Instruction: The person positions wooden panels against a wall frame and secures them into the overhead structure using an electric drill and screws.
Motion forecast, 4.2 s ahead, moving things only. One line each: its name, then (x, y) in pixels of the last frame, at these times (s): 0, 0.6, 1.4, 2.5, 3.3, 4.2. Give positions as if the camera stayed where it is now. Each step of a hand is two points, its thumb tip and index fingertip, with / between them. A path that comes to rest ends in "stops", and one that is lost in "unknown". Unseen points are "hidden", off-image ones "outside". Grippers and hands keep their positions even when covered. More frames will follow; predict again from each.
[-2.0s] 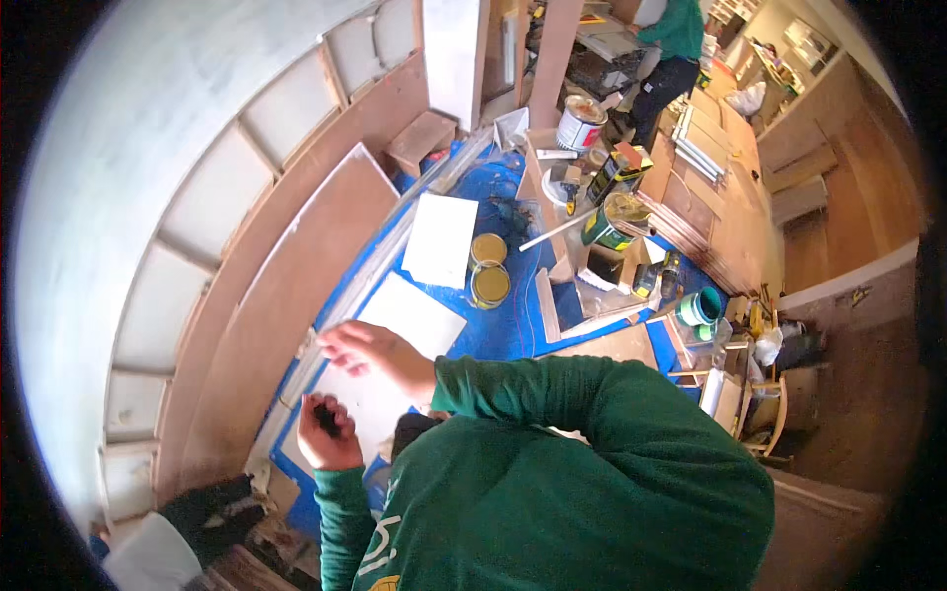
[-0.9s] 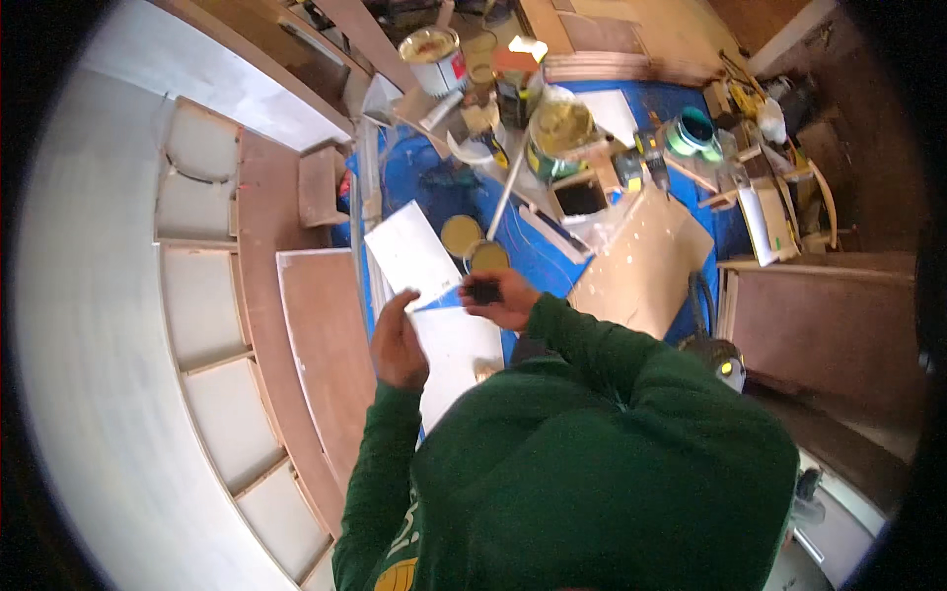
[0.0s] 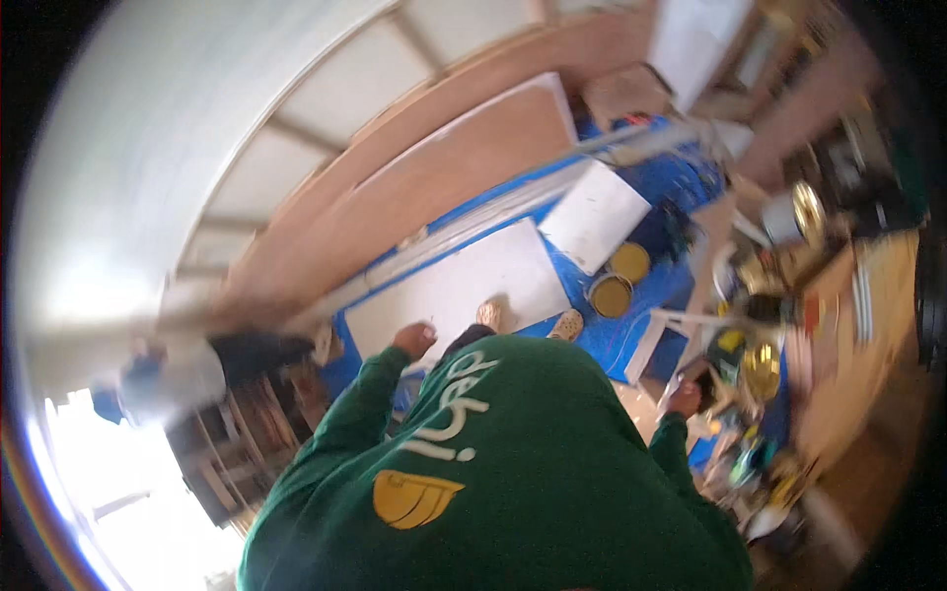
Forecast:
left hand: (434, 338)/(431, 334) (400, 345)/(399, 347) (381, 287)/(383, 289) (398, 284)/(397, 289) (400, 270)/(400, 275) (377, 346)/(379, 349)
right hand: (680, 381)/(683, 381) (505, 264)/(506, 252) (487, 191)/(493, 188) (174, 134)/(188, 133) (190, 117)/(197, 123) (365, 203)/(362, 184)

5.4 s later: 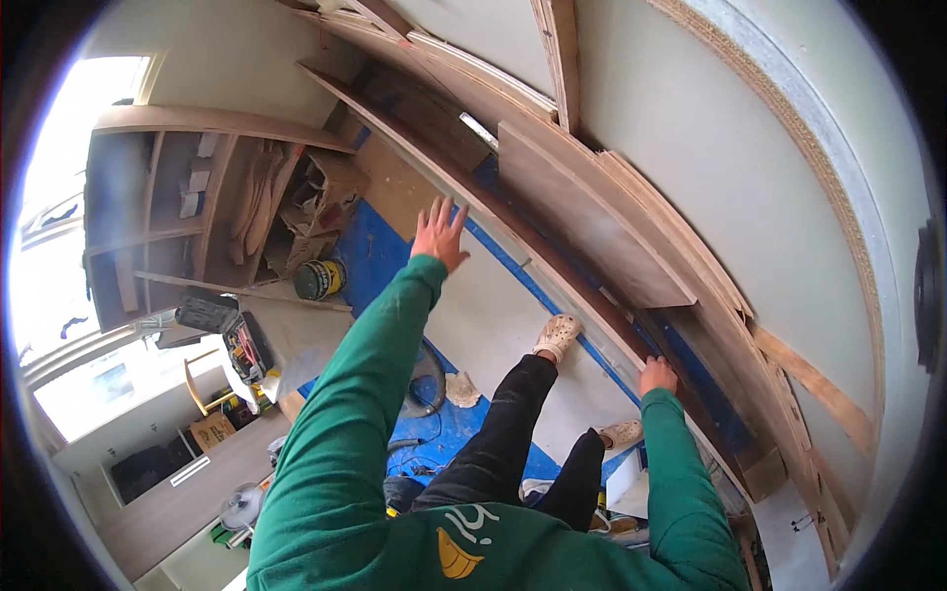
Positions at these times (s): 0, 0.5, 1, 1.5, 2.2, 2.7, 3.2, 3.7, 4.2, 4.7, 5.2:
large plywood panel: (540, 266) (549, 268) (599, 361) (693, 453) (804, 485) (808, 462) (809, 469) (814, 480) (809, 475) (794, 466) (778, 331)
left hand: (466, 256)/(465, 208) (490, 221)/(484, 220) (480, 267)/(478, 260) (559, 423)/(586, 381) (798, 505)/(824, 476) (810, 460)/(833, 431) (837, 465)/(863, 450) (852, 460)/(854, 462) (857, 457)/(864, 441) (861, 464)/(864, 455) (817, 296)/(877, 275)
right hand: (642, 372)/(652, 365) (644, 370)/(644, 373) (669, 461)/(669, 457) (751, 563)/(754, 556) (823, 557)/(827, 550) (827, 547)/(831, 540) (836, 541)/(840, 537) (843, 549)/(836, 539) unknown

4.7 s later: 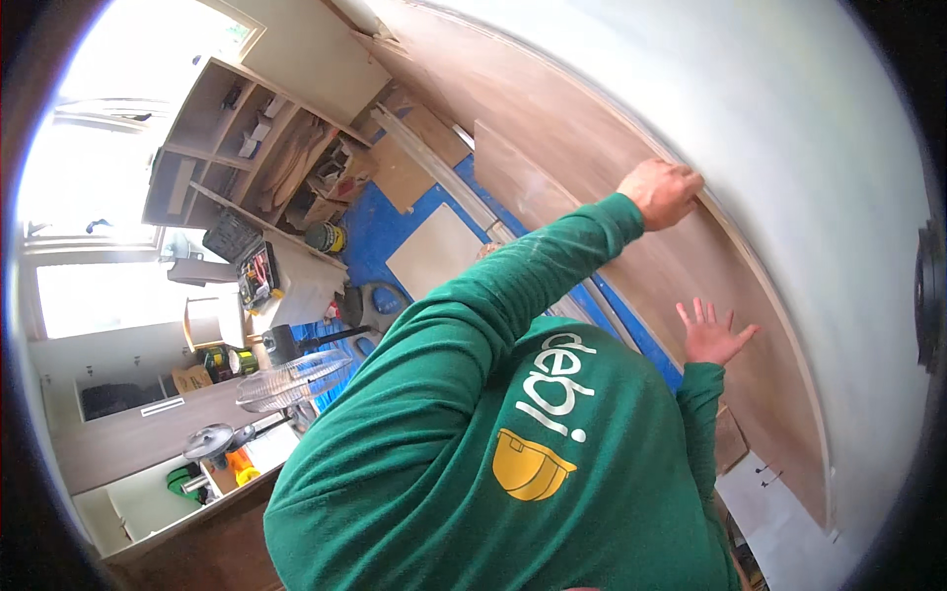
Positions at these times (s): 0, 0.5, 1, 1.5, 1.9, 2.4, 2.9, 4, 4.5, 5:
large plywood panel: (666, 259) (620, 175) (618, 187) (661, 229) (701, 282) (700, 274) (706, 310) (730, 343) (768, 402) (792, 448)
left hand: (694, 204)/(685, 191) (583, 112)/(603, 90) (574, 101)/(590, 78) (586, 106)/(595, 81) (580, 101)/(585, 75) (578, 100)/(581, 76) (726, 256)/(760, 248) (743, 255)/(772, 245) (730, 247)/(750, 232) (810, 403)/(831, 388)
right hand: (764, 327)/(731, 312) (712, 329)/(706, 317) (650, 268)/(655, 266) (690, 304)/(677, 289) (813, 368)/(789, 377) (811, 364)/(794, 385) (813, 356)/(795, 382) (582, 403)/(575, 406) (803, 475)/(791, 458) (818, 461)/(804, 456)

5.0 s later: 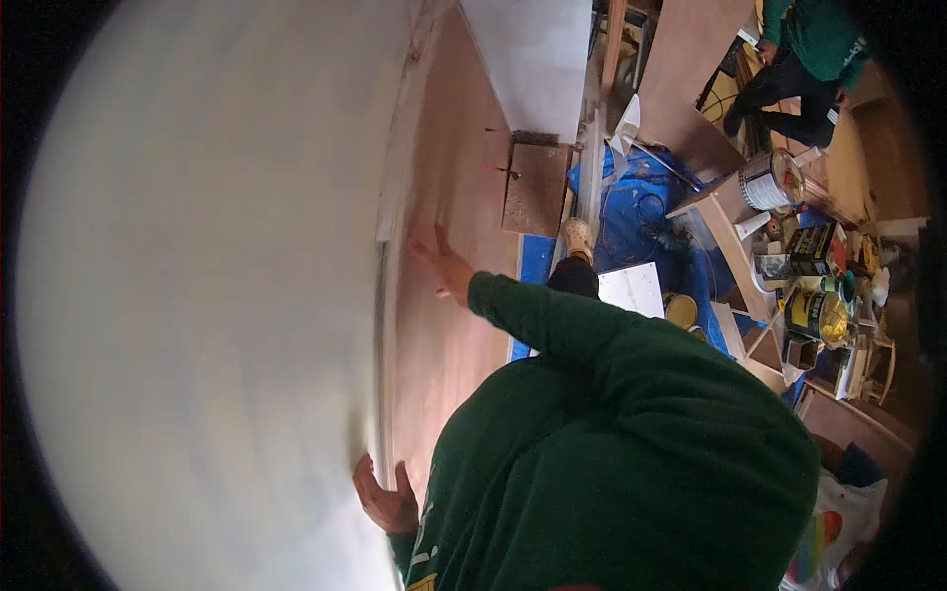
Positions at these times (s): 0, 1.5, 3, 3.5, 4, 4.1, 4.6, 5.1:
large plywood panel: (436, 369) (457, 196) (471, 224) (463, 219) (473, 203) (470, 199) (469, 149) (480, 190)
left hand: (398, 468)/(366, 461) (398, 379)/(372, 379) (405, 340)/(376, 361) (400, 338)/(374, 355) (414, 239)/(404, 194) (409, 238)/(399, 193) (434, 228)/(404, 184) (425, 149)/(412, 111)
right hand: (404, 267)/(429, 230) (431, 172)/(453, 207) (443, 152)/(444, 180) (438, 151)/(449, 183) (438, 149)/(443, 178) (439, 146)/(441, 177) (411, 67)/(438, 63) (395, 89)/(418, 74)

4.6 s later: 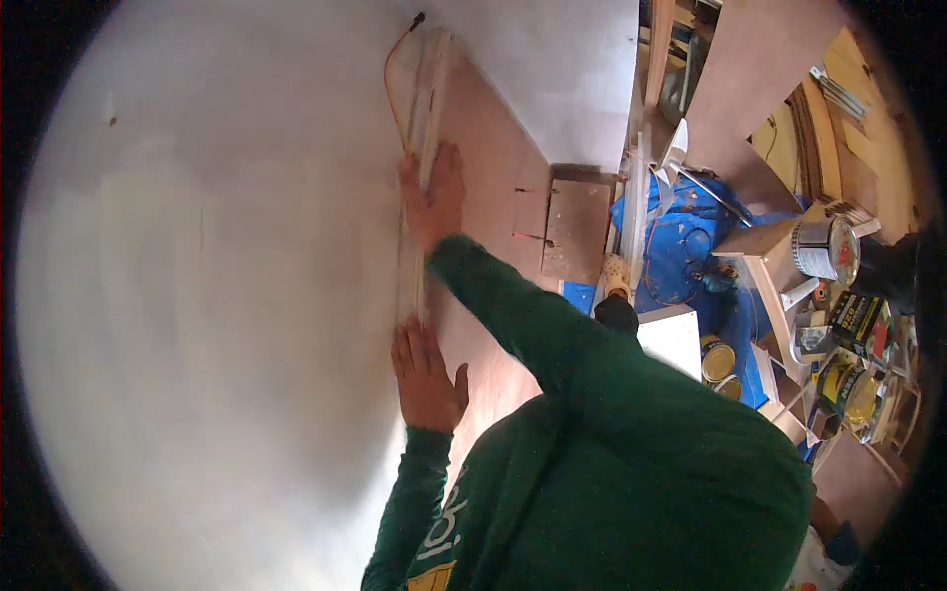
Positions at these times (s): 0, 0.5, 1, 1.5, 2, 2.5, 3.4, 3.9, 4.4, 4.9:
large plywood panel: (481, 362) (495, 352) (499, 354) (489, 412) (520, 410) (557, 376) (551, 469) stops
left hand: (460, 361)/(426, 321) (446, 278)/(426, 238) (453, 255)/(445, 215) (466, 274)/(455, 236) (465, 275)/(467, 234) (475, 384)/(459, 350) (608, 490)/(598, 468) (609, 490)/(596, 469) (640, 487)/(632, 465) (648, 493)/(643, 472)
right hand: (420, 163)/(456, 143) (407, 187)/(434, 155) (671, 479)/(687, 477) (699, 449)/(704, 442) (720, 439)/(729, 429) (817, 434)/(818, 432) (809, 399)/(813, 392) stops

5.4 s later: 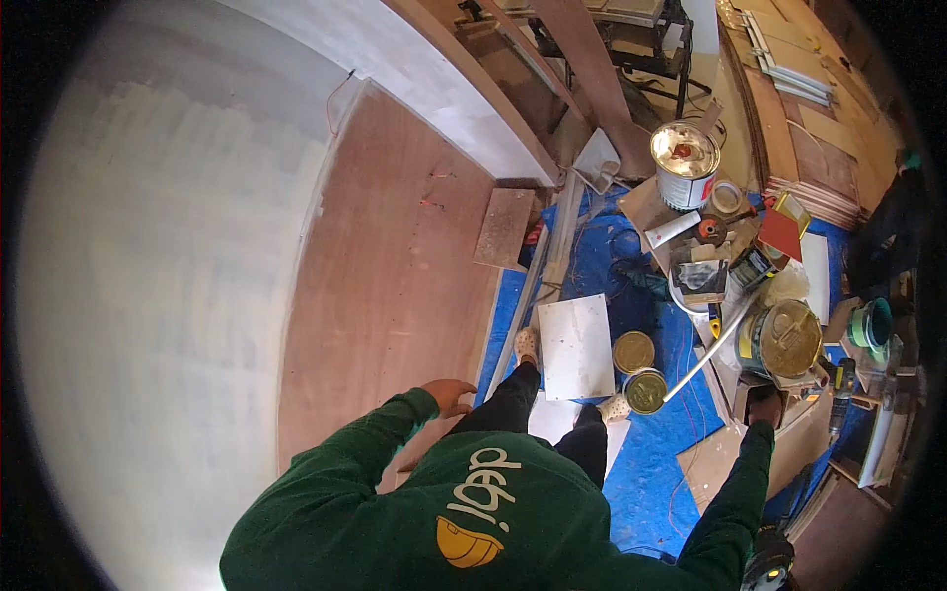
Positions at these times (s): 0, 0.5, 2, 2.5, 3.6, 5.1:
cordless electric drill: (839, 390) (839, 390) (839, 390) (839, 390) (829, 379) (526, 365)
left hand: (469, 411)/(472, 391) (471, 411)/(474, 391) (513, 370)/(520, 352) (677, 395)/(682, 386) (628, 409)/(613, 418) (527, 313)/(544, 324)
right hand: (755, 394)/(764, 388) (752, 393)/(756, 385) (756, 387)/(761, 385) (770, 397)/(771, 390) (817, 361)/(823, 369) (556, 420)/(562, 373)

